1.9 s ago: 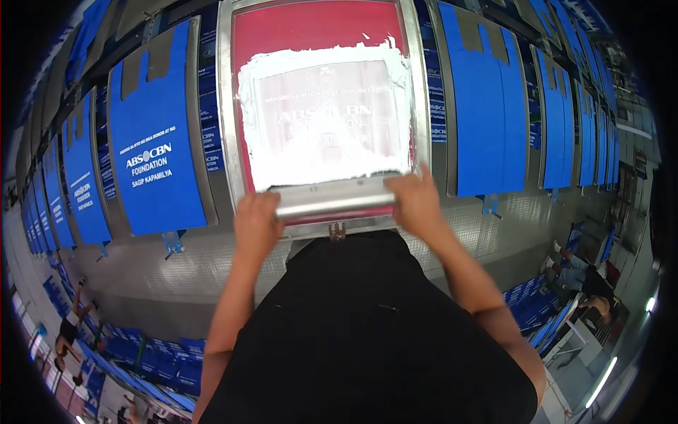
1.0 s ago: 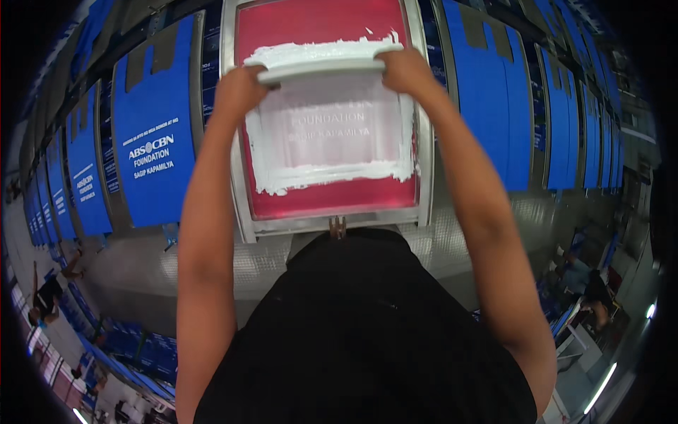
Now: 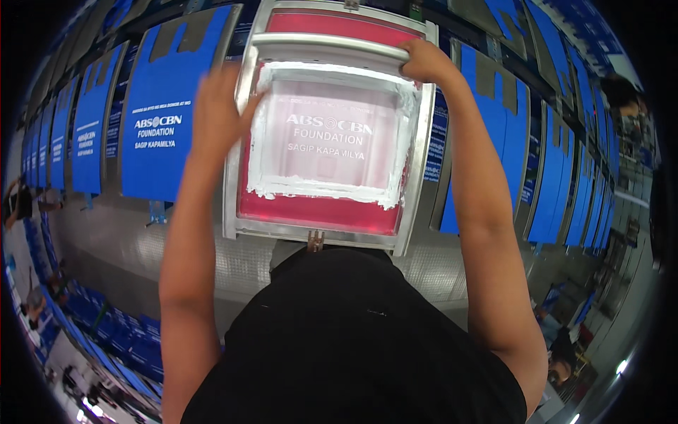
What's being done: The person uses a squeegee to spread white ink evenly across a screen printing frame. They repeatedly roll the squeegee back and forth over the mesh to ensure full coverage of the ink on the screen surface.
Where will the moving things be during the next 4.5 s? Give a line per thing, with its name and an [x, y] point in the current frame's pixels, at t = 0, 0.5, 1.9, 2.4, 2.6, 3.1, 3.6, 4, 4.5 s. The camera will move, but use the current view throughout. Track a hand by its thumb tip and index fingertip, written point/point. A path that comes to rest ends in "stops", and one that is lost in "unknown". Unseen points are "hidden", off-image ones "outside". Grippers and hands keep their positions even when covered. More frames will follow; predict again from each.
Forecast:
metal-handled squeegee: [331, 49] [320, 54] [366, 166] [487, 189] [482, 178] [480, 180] [485, 220] [496, 139] [483, 228]
red mesh screen printing frame: [332, 125] [330, 123] [372, 139] [486, 169] [482, 164] [482, 173] [488, 162] stops
left hand: [262, 102]/[250, 83] [321, 252]/[317, 266] [234, 177]/[230, 166] [414, 189]/[396, 176] [410, 181]/[392, 169] [412, 177]/[395, 164] [455, 219]/[462, 206] [463, 141]/[473, 128] [447, 233]/[458, 217]
right hand: [411, 70]/[396, 54] [373, 68]/[359, 52] [426, 177]/[427, 166] [523, 206]/[522, 194] [520, 195]/[517, 183] [517, 195]/[516, 184] [511, 226]/[509, 214] [518, 158]/[515, 147] [508, 236]/[507, 225]

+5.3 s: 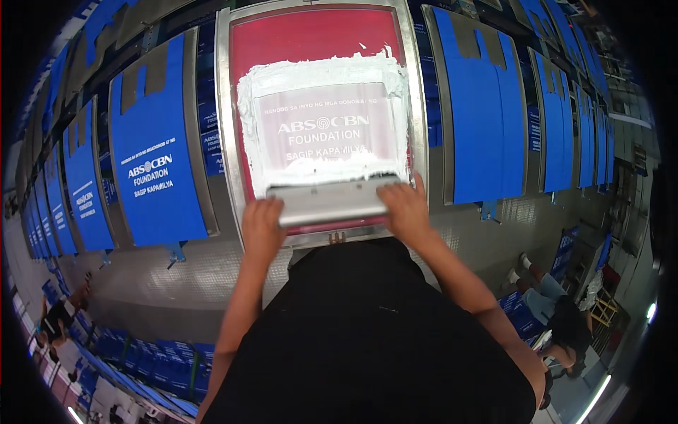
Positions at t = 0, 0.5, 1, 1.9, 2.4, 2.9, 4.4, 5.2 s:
metal-handled squeegee: [332, 202] [334, 208] [324, 146] [309, 53] [304, 73] [324, 202] [491, 145] [482, 145]
red mesh screen printing frame: [322, 121] [322, 121] [322, 121] [322, 121] [325, 124] [323, 119] [478, 122] [476, 130]
left hand: [274, 211]/[278, 194] [273, 219]/[278, 199] [268, 160]/[261, 142] [315, 229]/[305, 225] [345, 251]/[347, 262] [338, 242]/[334, 255] [412, 163]/[397, 157] [417, 161]/[400, 153]
right hand: [394, 195]/[380, 180] [398, 198]/[382, 185] [396, 143]/[380, 128] [379, 56]/[364, 38] [364, 75]/[342, 58] [380, 201]/[373, 185] [531, 155]/[527, 143] [526, 155]/[522, 142]

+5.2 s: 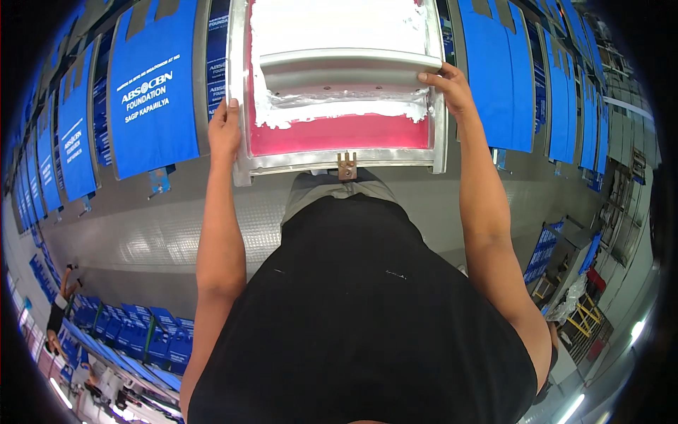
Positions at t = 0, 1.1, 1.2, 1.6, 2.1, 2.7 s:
metal-handled squeegee: [345, 70] [402, 91] [417, 103] [423, 116] [355, 107] [358, 92]
red mesh screen printing frame: [341, 55] [341, 40] stops
left hand: [233, 98]/[232, 95] [246, 223]/[251, 232] [230, 222]/[235, 229] [215, 207]/[220, 210] [208, 176]/[204, 168] [327, 90]/[321, 58]
right hand: [421, 77]/[420, 64] [448, 106]/[447, 88] [452, 111]/[454, 94] [458, 118]/[462, 105] [426, 111]/[423, 93] [416, 104]/[408, 88]

